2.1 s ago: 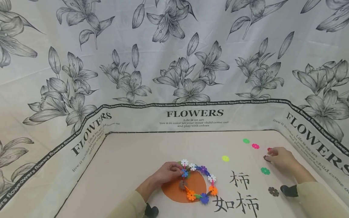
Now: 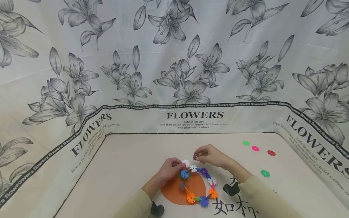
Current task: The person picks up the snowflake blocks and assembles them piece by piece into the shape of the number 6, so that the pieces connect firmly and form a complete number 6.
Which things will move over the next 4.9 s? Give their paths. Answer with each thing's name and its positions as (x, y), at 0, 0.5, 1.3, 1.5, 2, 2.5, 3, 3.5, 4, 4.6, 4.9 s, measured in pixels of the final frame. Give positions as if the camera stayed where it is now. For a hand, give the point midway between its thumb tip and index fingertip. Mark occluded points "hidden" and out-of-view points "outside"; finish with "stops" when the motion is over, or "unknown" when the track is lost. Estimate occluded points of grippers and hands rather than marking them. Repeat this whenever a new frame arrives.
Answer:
brown snowflake block: (196, 156) (187, 157) (186, 159) (187, 159) (187, 159) (187, 159) (184, 160) stops
right hand: (200, 156) (192, 155) (190, 160) (190, 162) (189, 163) (189, 164) (195, 159) (231, 148) (261, 146) (261, 149) (256, 148)

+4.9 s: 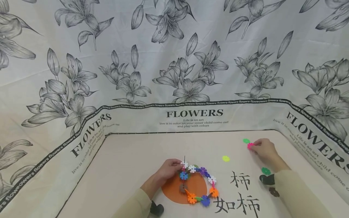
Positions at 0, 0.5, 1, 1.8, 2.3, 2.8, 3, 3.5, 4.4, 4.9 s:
pink snowflake block: (251, 146) (223, 146) (197, 150) (185, 153) stops
red snowflake block: (271, 150) (271, 150) (271, 150) (271, 150) (271, 150) (271, 150) (271, 150) (271, 150) (271, 150) (264, 152)
right hand: (256, 146) (229, 146) (203, 149) (191, 150) (191, 152) (196, 152) (203, 152) (228, 151) (279, 148) (271, 152)

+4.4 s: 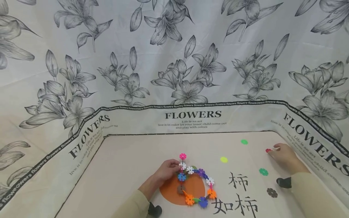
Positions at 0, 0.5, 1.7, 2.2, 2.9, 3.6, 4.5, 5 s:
red snowflake block: (268, 151) (261, 153) (194, 151) (189, 153) (188, 154) (187, 155) (186, 158) (188, 159)
left hand: (187, 165) (187, 165) (187, 163) (187, 163) (187, 163) (187, 158) (188, 161) (189, 161)
right hand: (277, 149) (269, 153) (202, 153) (197, 155) (195, 155) (195, 156) (202, 154) (230, 157)

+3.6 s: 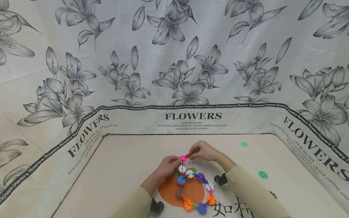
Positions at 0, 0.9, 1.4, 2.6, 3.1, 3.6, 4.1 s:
yellow snowflake block: (223, 162) (223, 162) (223, 162) (208, 156) (196, 157) (193, 157) (192, 158)
right hand: (195, 157) (202, 155) (230, 159) (212, 155) (202, 156) (200, 157) (198, 157)

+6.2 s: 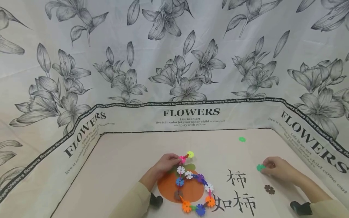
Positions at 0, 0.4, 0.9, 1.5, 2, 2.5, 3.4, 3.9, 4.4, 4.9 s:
dark green snowflake block: (261, 168) (246, 163) (213, 157) (196, 155) (194, 155) (193, 158) stops
right hand: (264, 167) (250, 165) (218, 160) (203, 157) (201, 156) (200, 159) (213, 159) (252, 172) (274, 187) (279, 190)

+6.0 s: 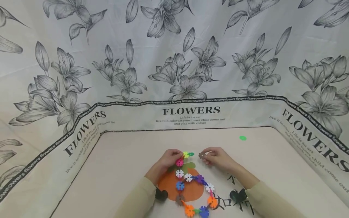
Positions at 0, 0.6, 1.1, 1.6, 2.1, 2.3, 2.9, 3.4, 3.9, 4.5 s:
light green snowflake block: (243, 138) (243, 138) (243, 138) (243, 138) (243, 138) (243, 138) (243, 138) (241, 139) (216, 149) (203, 155)
right hand: (208, 155) (203, 152) (202, 153) (201, 153) (222, 147) (233, 141) (249, 138) (246, 140) (222, 151) (210, 156)

